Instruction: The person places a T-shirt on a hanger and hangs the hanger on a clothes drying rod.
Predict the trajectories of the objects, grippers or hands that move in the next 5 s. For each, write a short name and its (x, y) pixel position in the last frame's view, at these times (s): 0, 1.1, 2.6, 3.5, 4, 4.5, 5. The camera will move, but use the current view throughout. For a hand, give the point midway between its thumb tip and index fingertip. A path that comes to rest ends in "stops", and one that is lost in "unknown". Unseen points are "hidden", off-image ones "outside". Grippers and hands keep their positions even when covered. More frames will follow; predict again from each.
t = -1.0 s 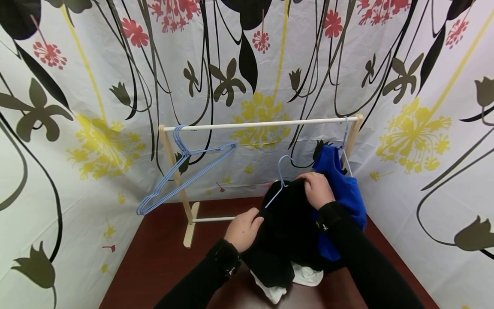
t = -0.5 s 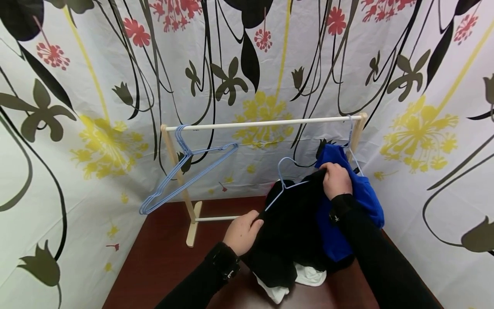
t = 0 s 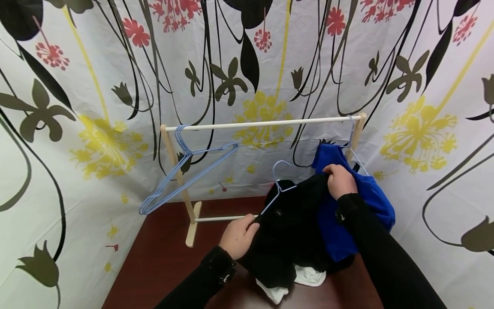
black T-shirt: (298, 220) (300, 224) (312, 226) (315, 199) (313, 193) (302, 194) (302, 194)
light blue hanger: (280, 191) (281, 184) (315, 151) (322, 153) stops
left hand: (260, 227) (264, 223) (314, 195) (329, 199) (321, 205) (292, 215) (242, 219)
right hand: (333, 172) (304, 175) (317, 140) (325, 157) (328, 153) (281, 172) (274, 206)

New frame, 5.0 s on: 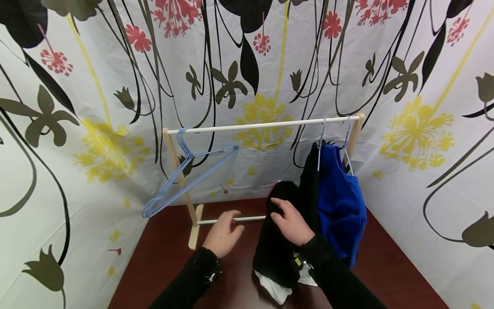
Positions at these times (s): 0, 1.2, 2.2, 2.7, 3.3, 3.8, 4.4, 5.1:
black T-shirt with print: (275, 240) (275, 240) (275, 240) (275, 240) (275, 240) (275, 240) (275, 240) (275, 223)
light blue hanger: (191, 158) (194, 157) (195, 159) (195, 160) (201, 164) (218, 185) (223, 187) (231, 192)
left hand: (244, 219) (172, 181) (187, 191) (194, 190) (202, 199) (213, 217) (219, 219) (227, 225)
right hand: (276, 206) (292, 216) (291, 222) (291, 225) (288, 225) (275, 215) (258, 199) (288, 199)

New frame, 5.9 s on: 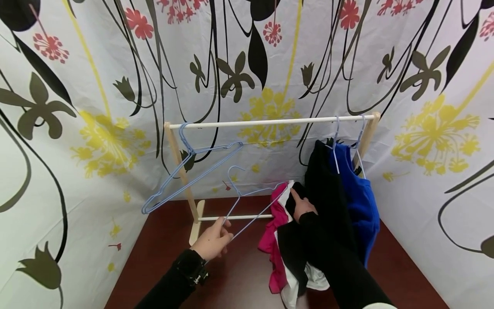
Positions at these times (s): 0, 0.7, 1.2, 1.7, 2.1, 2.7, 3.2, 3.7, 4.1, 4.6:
black T-shirt with print: (293, 240) (292, 242) (292, 243) (289, 242) (288, 243) (290, 244) (287, 245) (284, 249) (284, 252) (286, 255)
light blue hanger: (242, 198) (244, 200) (247, 200) (254, 200) (256, 199) (259, 201) (261, 199) (265, 196) (272, 196) (276, 197)
left hand: (234, 231) (236, 233) (238, 235) (244, 235) (245, 232) (246, 234) (250, 233) (256, 228) (263, 228) (270, 228)
right hand: (299, 201) (301, 196) (307, 189) (296, 185) (291, 185) (296, 190) (290, 186) (275, 186) stops

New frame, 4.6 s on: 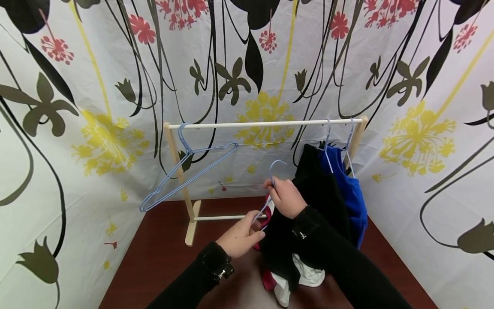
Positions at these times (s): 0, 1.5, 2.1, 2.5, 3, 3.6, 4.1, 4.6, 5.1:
black T-shirt with print: (279, 242) (278, 236) (274, 237) (273, 241) (277, 241) (284, 229) (286, 229) (286, 229) (282, 228)
light blue hanger: (271, 195) (297, 183) (291, 186) (283, 191) (285, 193) (275, 191) (272, 194) (269, 196) (266, 187)
left hand: (265, 224) (243, 239) (250, 220) (264, 216) (265, 227) (252, 228) (249, 234) (248, 237) (254, 228)
right hand: (270, 187) (293, 176) (288, 180) (280, 186) (281, 187) (308, 181) (326, 174) (320, 176) (308, 177)

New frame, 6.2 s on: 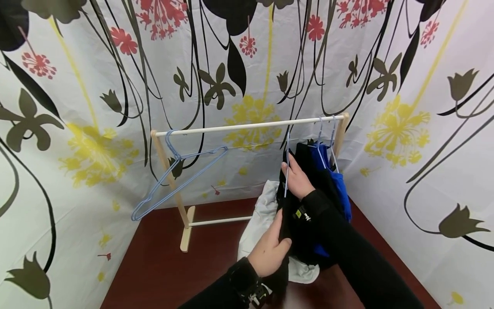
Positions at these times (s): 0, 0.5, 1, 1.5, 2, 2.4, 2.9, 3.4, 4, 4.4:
black T-shirt with print: (289, 216) (297, 200) (287, 196) (291, 196) (293, 200) (283, 198) stops
light blue hanger: (288, 167) (293, 157) (294, 151) stops
left hand: (289, 222) (296, 204) (296, 194) (299, 192) (300, 195) (289, 207) (261, 219) (218, 216) (167, 193) (161, 192)
right hand: (289, 157) (294, 144) (296, 140) unknown

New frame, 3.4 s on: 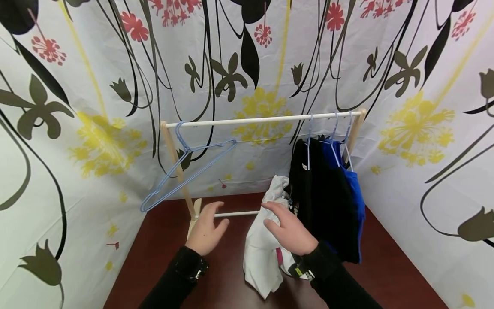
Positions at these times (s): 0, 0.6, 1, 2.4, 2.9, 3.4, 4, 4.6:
light blue hanger: (191, 152) (191, 152) (191, 152) (193, 152) (198, 153) (194, 154) (219, 178) (227, 189)
left hand: (228, 212) (177, 187) (171, 185) (177, 192) (187, 194) (192, 193) (210, 213) (224, 228)
right hand: (267, 212) (291, 224) (290, 225) (286, 227) (284, 229) (282, 231) (272, 231) (248, 218)

